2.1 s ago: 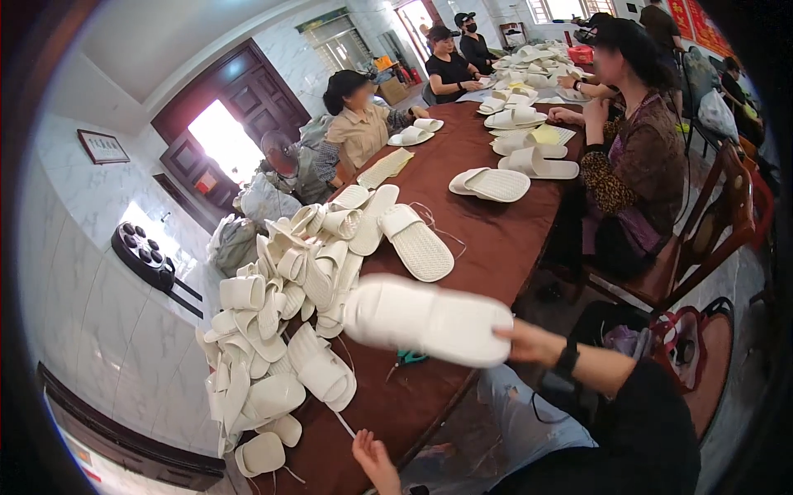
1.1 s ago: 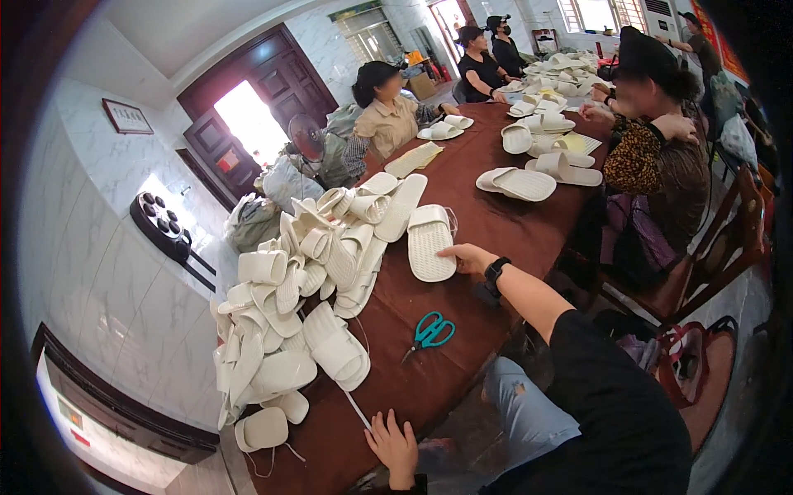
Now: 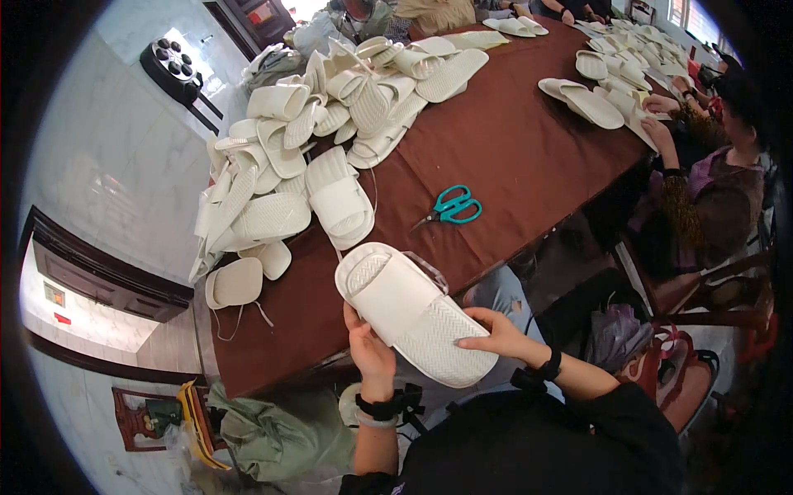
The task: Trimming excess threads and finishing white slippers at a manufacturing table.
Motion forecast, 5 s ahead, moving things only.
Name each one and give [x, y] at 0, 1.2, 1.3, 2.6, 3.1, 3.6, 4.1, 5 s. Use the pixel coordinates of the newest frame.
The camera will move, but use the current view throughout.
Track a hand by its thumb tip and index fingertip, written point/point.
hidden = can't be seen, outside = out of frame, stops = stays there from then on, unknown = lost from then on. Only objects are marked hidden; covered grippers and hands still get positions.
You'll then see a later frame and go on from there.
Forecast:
white slipper: [413, 314] [368, 271] [365, 272] [373, 275] stops
teal-handled scissors: [450, 209] [450, 209] [450, 209] [475, 345] [444, 341] [441, 336] [448, 337] [456, 336]
thin white trim strip: [429, 269] [369, 302] [391, 284] [386, 325] [382, 326] stops
left hand: [363, 322]/[354, 288] [384, 326]/[363, 309] [387, 315]/[367, 299] [374, 343]/[364, 332] [360, 334]/[356, 331] stops
right hand: [462, 347]/[451, 320] [438, 278]/[422, 276] [444, 259]/[431, 254] [480, 365]/[460, 335] [439, 343]/[430, 346] [433, 336]/[432, 344] [439, 338]/[437, 341] [450, 338]/[444, 340]

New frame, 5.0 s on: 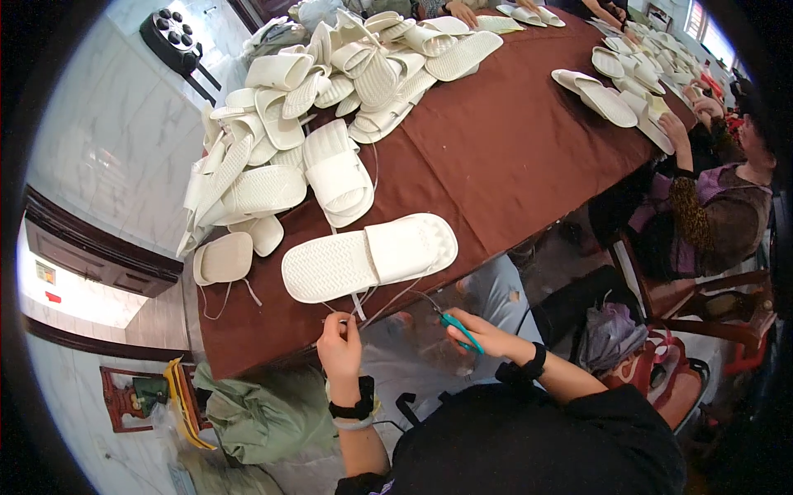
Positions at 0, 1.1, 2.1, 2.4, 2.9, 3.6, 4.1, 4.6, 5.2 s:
white slipper: [369, 257] [364, 259] [358, 253] [357, 255] [363, 253] [372, 257] [369, 255] [411, 290] [511, 188]
teal-handled scissors: [454, 325] [385, 259] [400, 249] [400, 249] [406, 249] [469, 207] [478, 206] stops
thin white trim strip: [372, 316] [343, 357] [345, 400] [345, 407] [350, 398] hidden hidden hidden hidden
left hand: [351, 319]/[348, 319] [323, 352]/[317, 352] [336, 441]/[340, 442] [328, 423]/[331, 424] [336, 408]/[332, 408] [291, 360]/[293, 344] [298, 269]/[303, 256] [322, 315]/[326, 297] [373, 278]/[378, 255]
right hand: [448, 327]/[440, 328] [396, 271]/[390, 242] [399, 264]/[399, 225] [401, 265]/[401, 226] [405, 265]/[405, 226] [483, 209]/[475, 185] [425, 243]/[434, 228] [472, 254]/[462, 230] [561, 218]/[547, 201]

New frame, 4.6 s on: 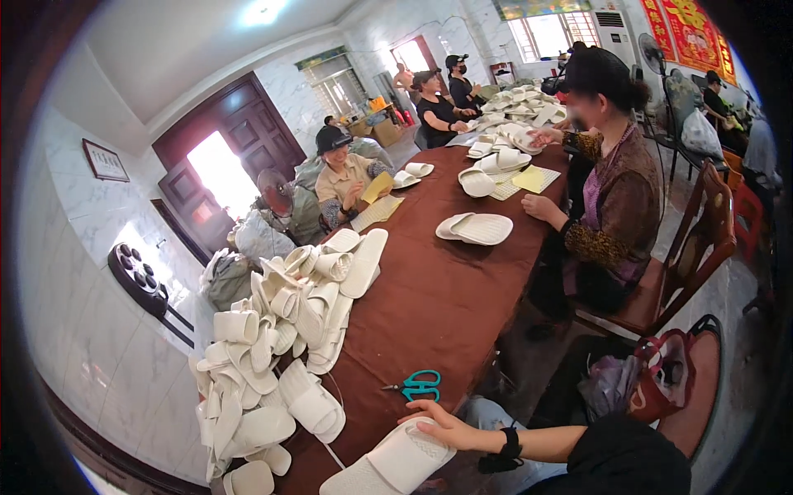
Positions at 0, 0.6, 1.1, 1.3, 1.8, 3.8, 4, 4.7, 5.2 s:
white slipper: [390, 467] [432, 363] [448, 250] [461, 229] stops
white slipper: [311, 401] [311, 401] [311, 401] [311, 401] [311, 401] [368, 430] [371, 422] [357, 428] [346, 432]
thin white trim strip: hidden hidden hidden hidden hidden hidden hidden [380, 373] [312, 405]
left hand: outside/[338, 490] [356, 469]/[358, 452] [349, 493]/[330, 480] [327, 491]/[316, 481] [339, 480]/[323, 471] [347, 440]/[354, 443] [322, 417]/[315, 412] [338, 401]/[331, 398] [305, 463]/[296, 449]
right hand: [417, 427]/[407, 413] [482, 359]/[469, 350] [461, 251]/[470, 247] [443, 267]/[461, 264] [378, 373]/[369, 361] [383, 421]/[385, 427] [377, 421]/[381, 420] [378, 427]/[375, 418] [362, 445]/[341, 426]

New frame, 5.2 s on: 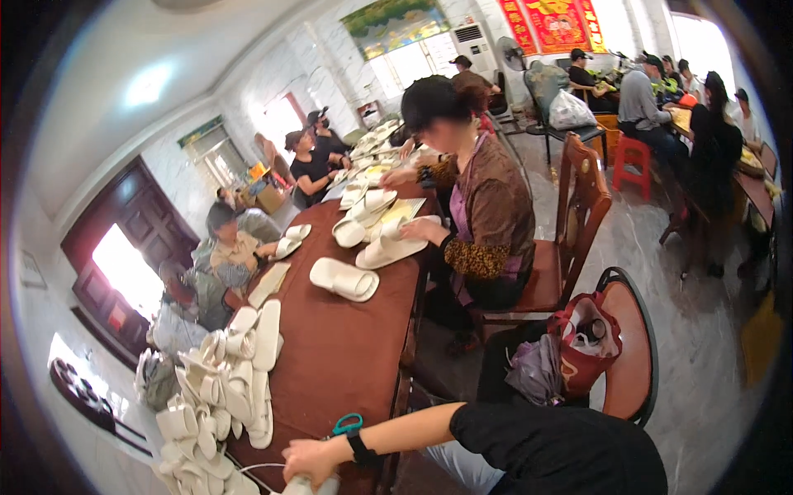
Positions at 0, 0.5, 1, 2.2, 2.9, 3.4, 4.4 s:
white slipper: [304, 486] outside stops
teal-handled scissors: [344, 428] [344, 428] [344, 428] [414, 486] [423, 486] [417, 493] [402, 483]
thin white trim strip: [259, 468] outside [352, 476] outside outside outside outside
right hand: [321, 493]/[296, 482] [360, 491]/outside [390, 472]/[388, 478] [420, 489]/[411, 485] [425, 493]/[419, 487] outside [403, 484]/[392, 480]

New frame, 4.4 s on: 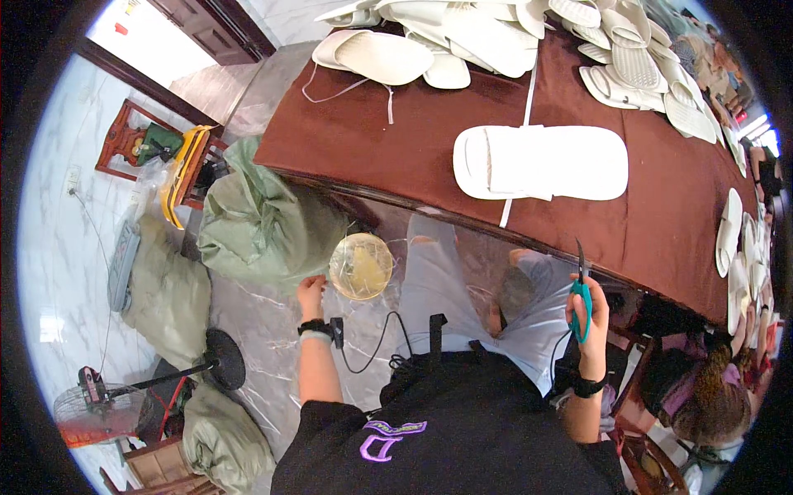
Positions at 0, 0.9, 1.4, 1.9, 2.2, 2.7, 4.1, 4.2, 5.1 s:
white slipper: [540, 162] [540, 162] [540, 162] [540, 162] [526, 156] [525, 194] [745, 237] stops
teal-handled scissors: [581, 297] [578, 306] [607, 303] [643, 219] [637, 217] [651, 216] [640, 210] [642, 213] [645, 223]
thin white trim strip: [326, 99] [326, 99] [326, 99] [326, 99] [326, 99] [326, 99] [326, 99] [326, 99] [309, 90]
left hand: [322, 276]/[322, 276] [335, 278]/[335, 277] [344, 260]/[340, 256] [441, 173]/[424, 146] [452, 176]/[425, 146] [468, 196]/[463, 165] [420, 168]/[417, 152] [419, 145]/[415, 129] [364, 60]/[358, 67]
right hand: [574, 294]/[575, 276] [570, 303]/[572, 286] [601, 299]/[612, 278] [648, 222]/[651, 195] [636, 187]/[641, 168] [605, 210]/[596, 182] [628, 228]/[635, 212] [630, 230]/[637, 216] [640, 239]/[647, 229]

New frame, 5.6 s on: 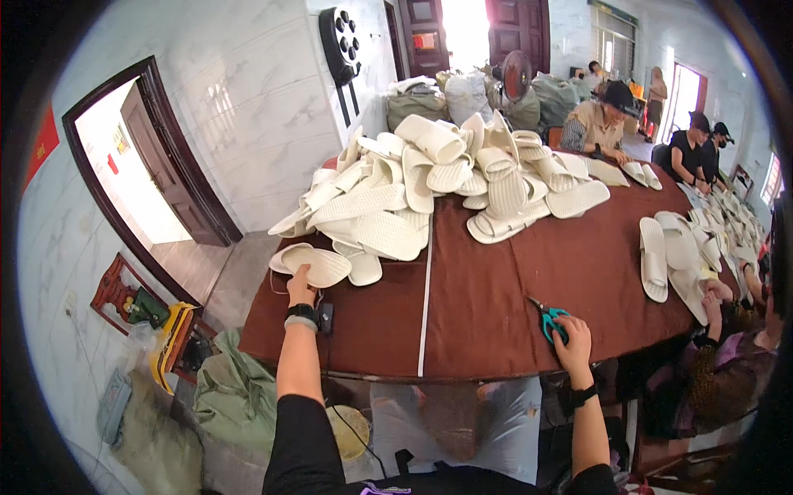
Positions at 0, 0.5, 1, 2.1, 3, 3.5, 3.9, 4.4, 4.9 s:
white slipper: [310, 265] [424, 298] [469, 332] [464, 334] [464, 334] [464, 334] [461, 334] [462, 335] [487, 337]
teal-handled scissors: [550, 321] [566, 322] [535, 408] [494, 414] [501, 419] [508, 360] [462, 332] [462, 332] [582, 275]
thin white trim strip: [275, 290] [321, 353] [467, 359] [441, 397] [393, 369] hidden hidden hidden hidden
left hand: [308, 264]/[307, 265] [376, 326]/[386, 304] [440, 374]/[451, 359] [414, 422]/[415, 417] [392, 367]/[386, 367] [383, 368]/[379, 360] [355, 367]/[350, 363] [279, 411]/[267, 405] [286, 380]/[276, 372]
right hand: [558, 333]/[559, 321] [567, 329]/[574, 318] [530, 422]/[538, 388] [493, 426]/[480, 408] [490, 430]/[488, 412] [496, 374]/[507, 343] [455, 346]/[460, 322] [455, 343]/[460, 319] [580, 277]/[588, 258]

